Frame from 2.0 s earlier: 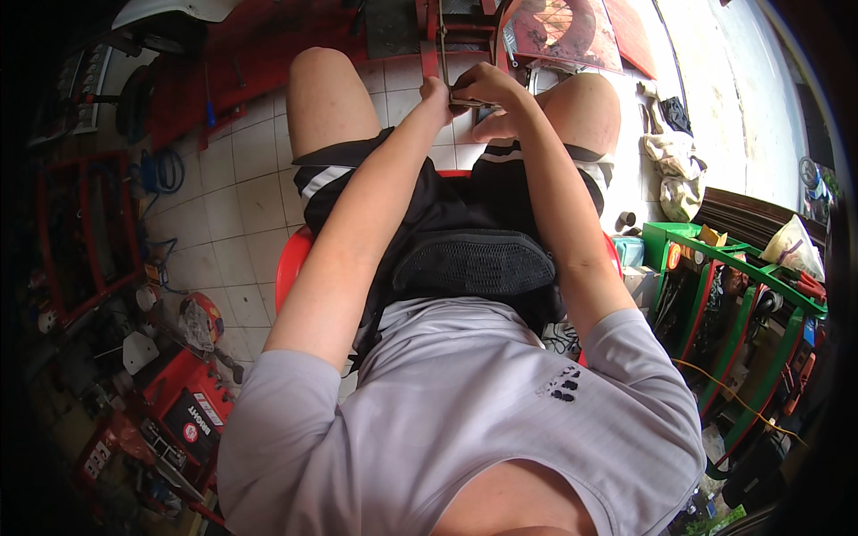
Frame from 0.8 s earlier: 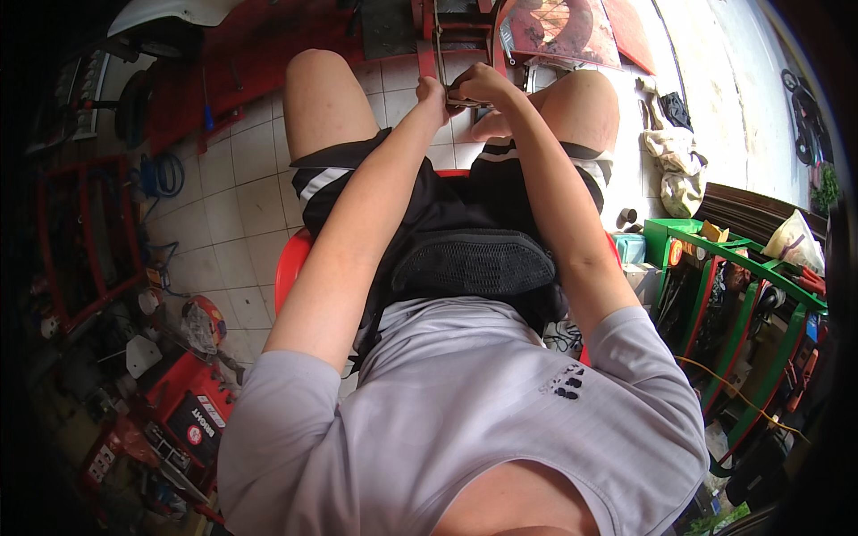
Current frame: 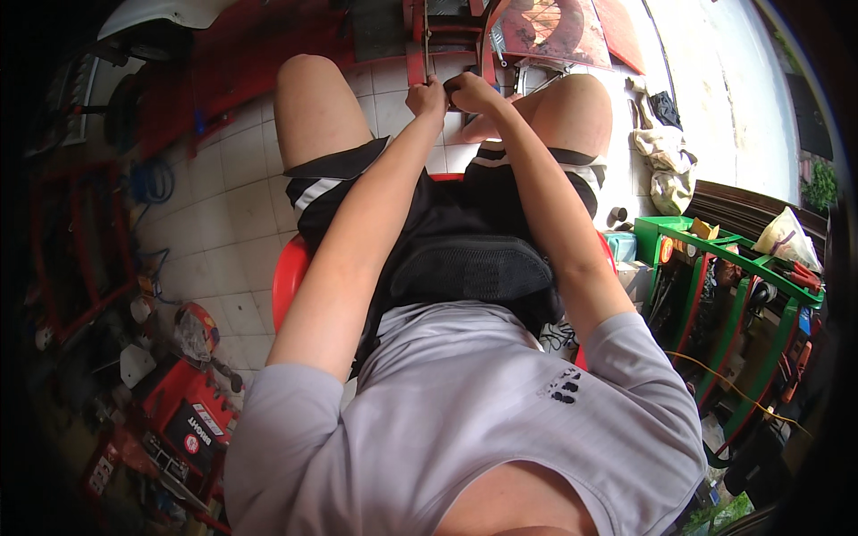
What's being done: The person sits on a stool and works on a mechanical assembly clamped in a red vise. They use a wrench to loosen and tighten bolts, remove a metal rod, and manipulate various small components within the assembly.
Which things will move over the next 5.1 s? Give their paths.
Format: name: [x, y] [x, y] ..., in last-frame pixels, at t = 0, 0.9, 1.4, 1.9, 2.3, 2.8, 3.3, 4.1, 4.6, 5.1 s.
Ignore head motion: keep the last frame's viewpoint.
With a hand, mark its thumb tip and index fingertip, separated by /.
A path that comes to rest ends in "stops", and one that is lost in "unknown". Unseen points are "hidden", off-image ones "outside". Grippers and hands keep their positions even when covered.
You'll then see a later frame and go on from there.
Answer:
brass-colored U-shaped metal bracket: [449, 105] [463, 120] [457, 122] [464, 118] [461, 115] [460, 114] [459, 111] [455, 112] [444, 108] [452, 116]
left hand: [433, 74]/[429, 87] [422, 82]/[428, 99] [419, 83]/[424, 99] [421, 82]/[427, 99] [420, 82]/[426, 98] [427, 85]/[428, 94] [431, 78]/[428, 90] [424, 80]/[425, 91] [382, 73]/[375, 76] [372, 49]/[376, 44]
right hand: [450, 94]/[439, 89] [473, 66]/[473, 66] [470, 67]/[469, 72] [481, 73]/[480, 84] [477, 80]/[482, 89] [477, 102]/[484, 103] [478, 99]/[485, 99] [482, 97]/[485, 100] [477, 88]/[480, 83] [482, 97]/[487, 91]

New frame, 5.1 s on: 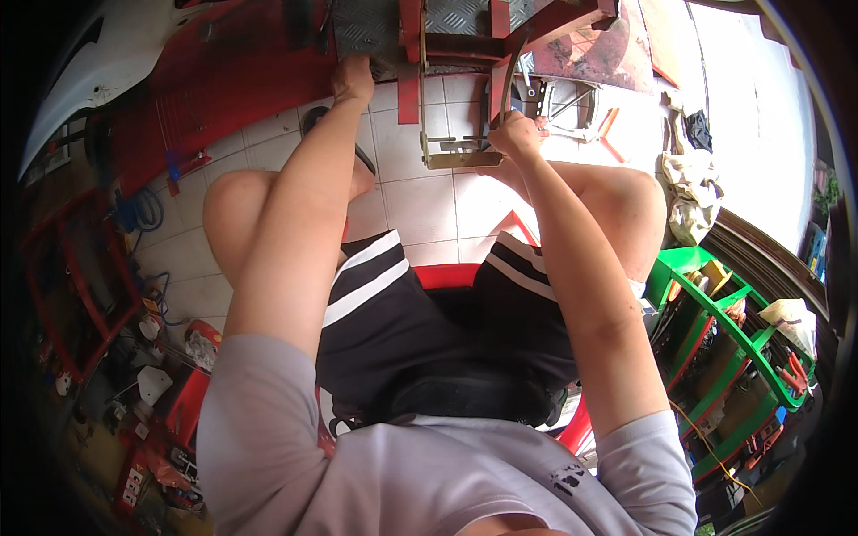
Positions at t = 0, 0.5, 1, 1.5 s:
small metal wrench: [357, 58] [368, 56] [484, 73] [518, 132]
left hand: [360, 65]/[365, 57] [382, 57]/[366, 57] [474, 69]/[484, 71] [458, 173]/[461, 152]
right hand: [497, 135]/[503, 123] [490, 82]/[498, 67] [497, 76]/[504, 66] [523, 151]/[525, 154]

